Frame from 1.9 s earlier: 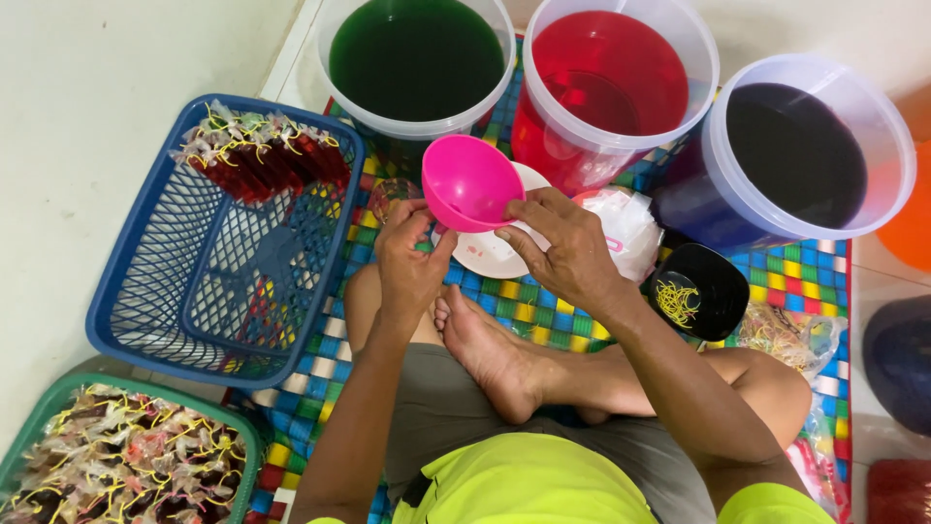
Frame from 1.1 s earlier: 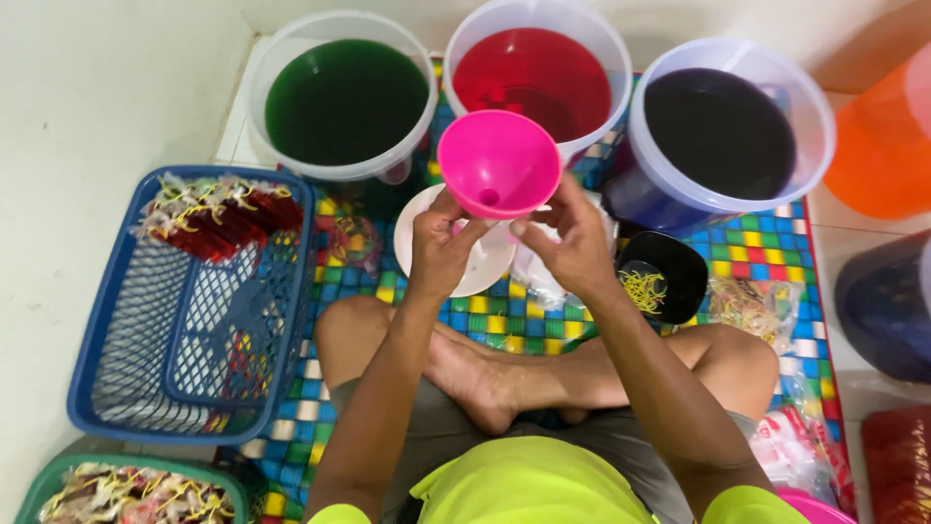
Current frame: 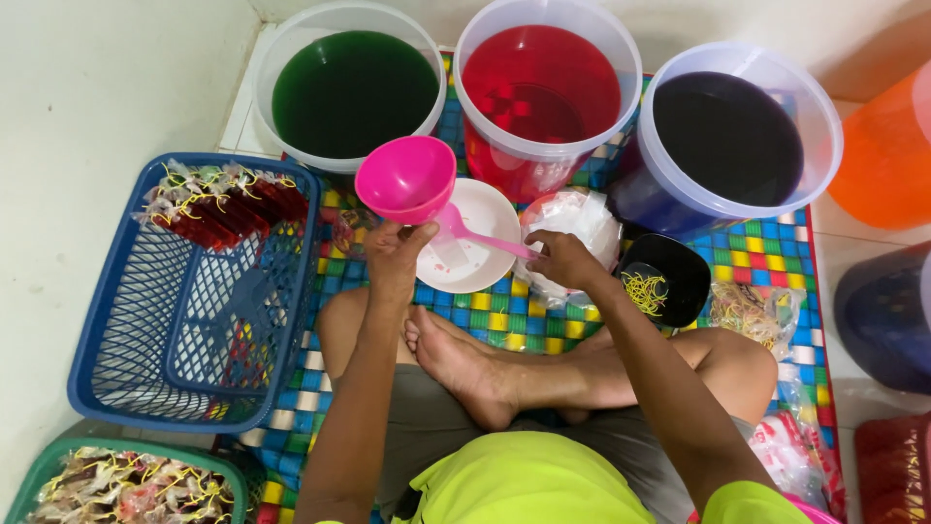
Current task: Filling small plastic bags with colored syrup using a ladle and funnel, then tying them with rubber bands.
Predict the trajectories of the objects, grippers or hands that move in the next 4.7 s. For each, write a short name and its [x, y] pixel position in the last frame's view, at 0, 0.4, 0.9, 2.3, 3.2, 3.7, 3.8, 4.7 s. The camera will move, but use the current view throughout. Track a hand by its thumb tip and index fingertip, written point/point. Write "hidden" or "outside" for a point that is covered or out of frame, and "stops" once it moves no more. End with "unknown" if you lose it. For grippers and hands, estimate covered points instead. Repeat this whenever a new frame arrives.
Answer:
pink plastic funnel: [406, 180] [406, 192] [408, 197] [395, 169] [388, 172] [387, 173] [388, 174] [408, 179]
pink plastic ladle: [483, 240] [479, 228] [524, 169] [425, 44] [402, 83] [414, 72] [414, 71] [474, 84]
left hand: [442, 229]/[426, 208] [437, 238]/[422, 221] [434, 237]/[422, 227] [420, 204]/[408, 197] [412, 202]/[402, 192] [409, 203]/[400, 192] [410, 204]/[400, 193] [422, 210]/[414, 199]
right hand: [534, 267]/[527, 245] [506, 230]/[508, 216] [579, 185]/[578, 164] [478, 61]/[473, 38] [438, 73]/[433, 67] [471, 35]/[467, 37] [471, 34]/[467, 37] [561, 17]/[548, 24]

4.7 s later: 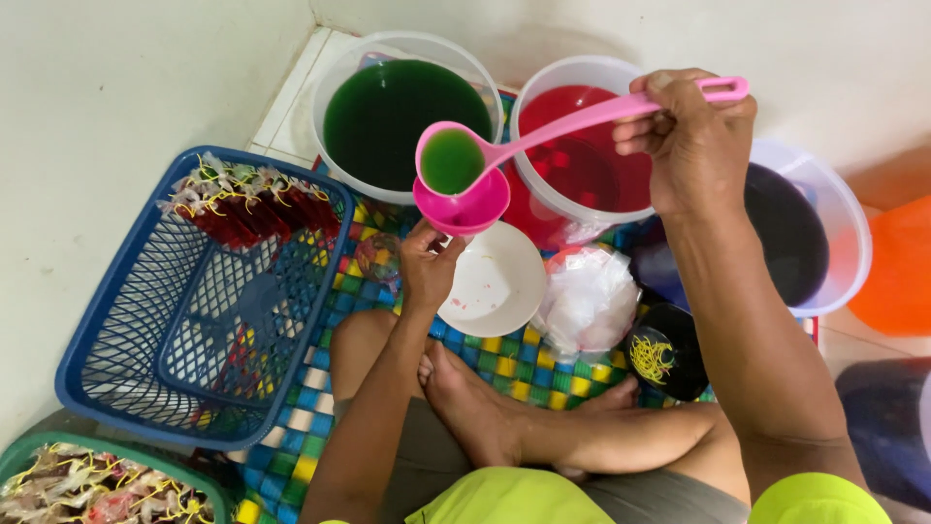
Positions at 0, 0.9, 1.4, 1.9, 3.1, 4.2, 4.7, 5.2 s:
pink plastic funnel: [463, 204] [554, 208] [564, 209] [565, 204] [569, 194] [530, 224] [502, 229] [447, 206]
pink plastic ladle: [560, 127] [707, 219] [728, 227] [733, 224] [736, 214] [668, 229] [626, 223] [568, 143]
small narrow plastic bag: hidden hidden [543, 274] [546, 269] [546, 262] [516, 281] [487, 282] hidden
left hand: [471, 236]/[465, 224] [547, 261]/[548, 243] [552, 262]/[553, 243] [551, 256]/[555, 233] [554, 245]/[557, 226] [525, 273]/[526, 249] [506, 272]/[500, 259] [456, 244]/[451, 236]
right hand: [659, 79]/[645, 84] [823, 206]/[808, 201] [842, 218]/[827, 210] [849, 219]/[836, 212] [852, 209]/[842, 200] [776, 209]/[764, 206] [725, 196]/[711, 198] [676, 103]/[660, 103]

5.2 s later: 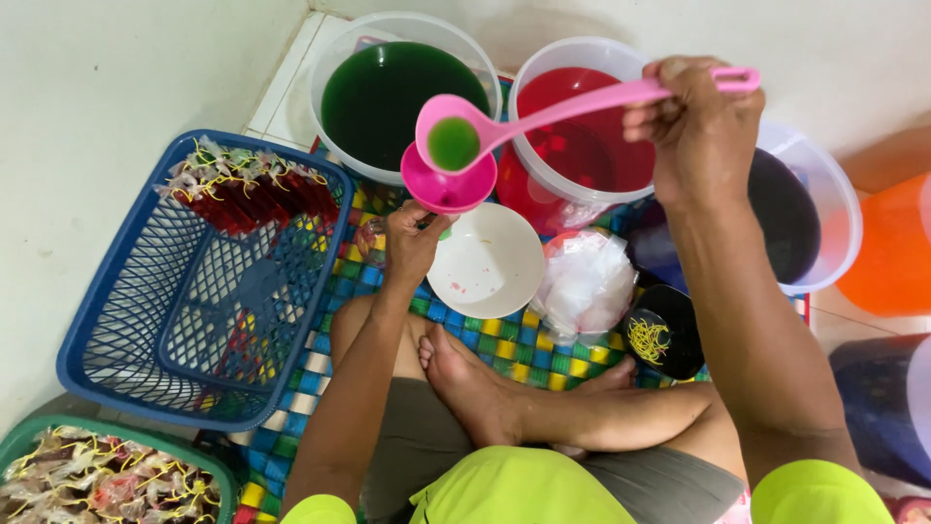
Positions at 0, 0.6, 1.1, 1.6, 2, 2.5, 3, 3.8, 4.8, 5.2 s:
pink plastic funnel: [448, 178] [428, 168] [422, 164] [424, 164] [433, 171] [462, 207] [463, 237] [473, 253] [493, 257] [504, 250]
pink plastic ladle: [567, 109] [499, 67] [463, 80] [456, 97] [539, 78] [597, 150] [595, 227] [538, 279] [510, 283] [510, 283]
left hand: [456, 215]/[451, 208] [437, 210]/[431, 192] [436, 200]/[433, 192] [438, 199]/[432, 191] [445, 208]/[438, 199] [460, 244]/[458, 229] [469, 273]/[466, 267] [480, 286]/[475, 284] [500, 290]/[498, 285] [504, 287]/[502, 279]
right hand: [673, 68]/[657, 68] [554, 44]/[547, 35] [483, 110]/[480, 95] [477, 133]/[471, 118] [654, 52]/[640, 56] [725, 137]/[713, 135] [695, 259]/[681, 252] [589, 291]/[579, 287] [506, 301]/[511, 285] [512, 294]/[521, 285]

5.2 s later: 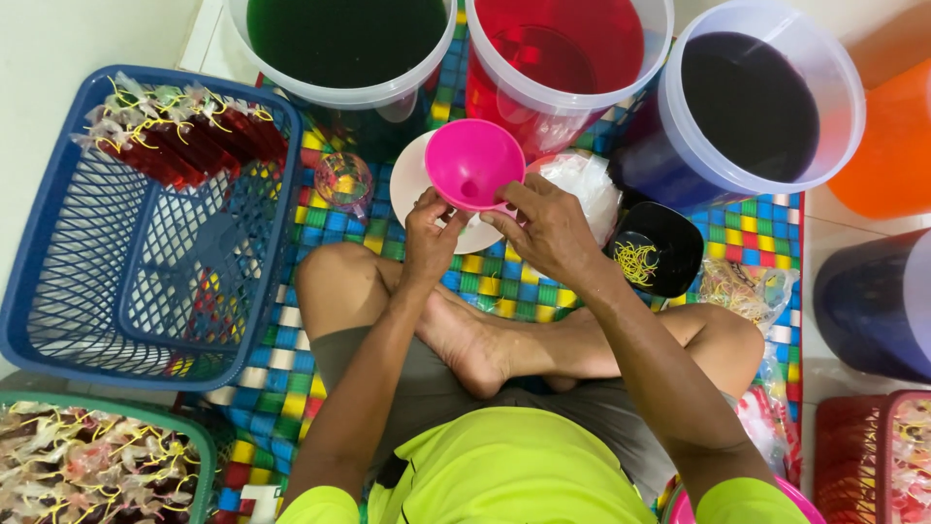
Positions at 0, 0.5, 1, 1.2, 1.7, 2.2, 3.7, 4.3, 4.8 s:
pink plastic funnel: [474, 166] [492, 157] [494, 153] [495, 153] [457, 110] [306, 157] [334, 170] stops
small narrow plastic bag: hidden [465, 217] [464, 218] [460, 216] [412, 202] [255, 201] [431, 201] [458, 208] [469, 198]
left hand: [477, 208]/[475, 199] [472, 199]/[475, 197] [471, 199]/[470, 192] [471, 199]/[468, 192] [409, 182]/[411, 175] [253, 196]/[249, 184] [437, 186]/[441, 176] [465, 192]/[472, 184] [463, 187]/[467, 174]
right hand: [485, 213]/[494, 202] [498, 205]/[509, 197] [496, 201]/[507, 194] [497, 202]/[506, 194] [462, 169]/[471, 155] [332, 196]/[332, 184] [442, 176]/[431, 169] [474, 184]/[467, 181] [480, 180]/[482, 184]

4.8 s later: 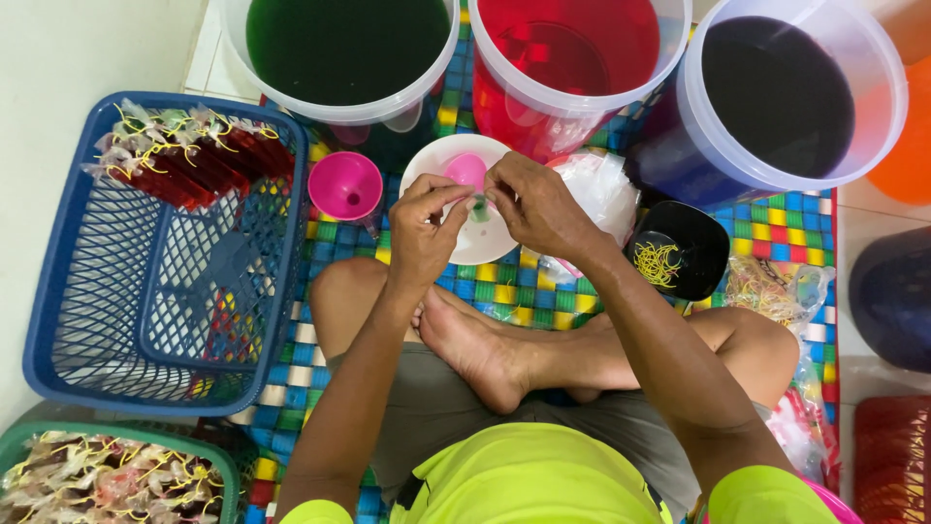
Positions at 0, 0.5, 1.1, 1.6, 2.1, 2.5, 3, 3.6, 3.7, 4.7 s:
small narrow plastic bag: [480, 208] [480, 212] [481, 205] [482, 199] [481, 206] [487, 226] [483, 239] [475, 223] [481, 229] [488, 236]
left hand: [474, 198]/[477, 185] [478, 201]/[485, 172] [470, 201]/[476, 153] [477, 207]/[473, 166] [488, 205]/[491, 193] [499, 203]/[495, 207] [475, 199]/[468, 210] [447, 207]/[450, 214] stops
right hand: [491, 190]/[492, 194] [491, 193]/[487, 196] [487, 196]/[477, 182] [493, 185]/[486, 185] [489, 187]/[480, 190] [504, 234]/[485, 200] [485, 263]/[483, 248] [496, 237]/[491, 207] [488, 250]/[495, 239] [526, 216]/[499, 254]

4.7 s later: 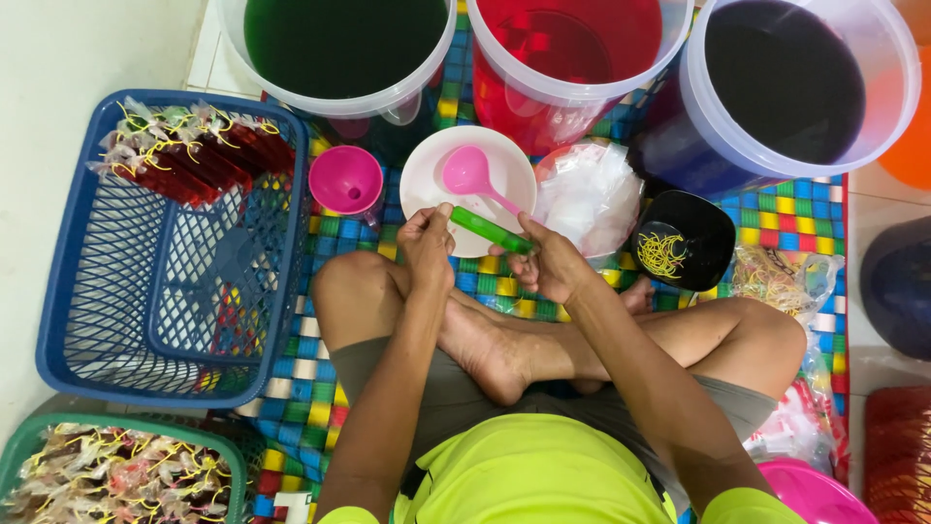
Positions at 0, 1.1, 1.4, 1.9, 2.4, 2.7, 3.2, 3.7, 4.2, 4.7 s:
right hand: [525, 210]/[499, 248] [512, 228]/[511, 245] [503, 244]/[511, 225] [509, 228]/[505, 258] [500, 255]/[508, 233] [523, 225]/[505, 260] [507, 254]/[508, 236] [520, 231]/[506, 262] [512, 245]/[505, 237] [517, 242]/[517, 235]

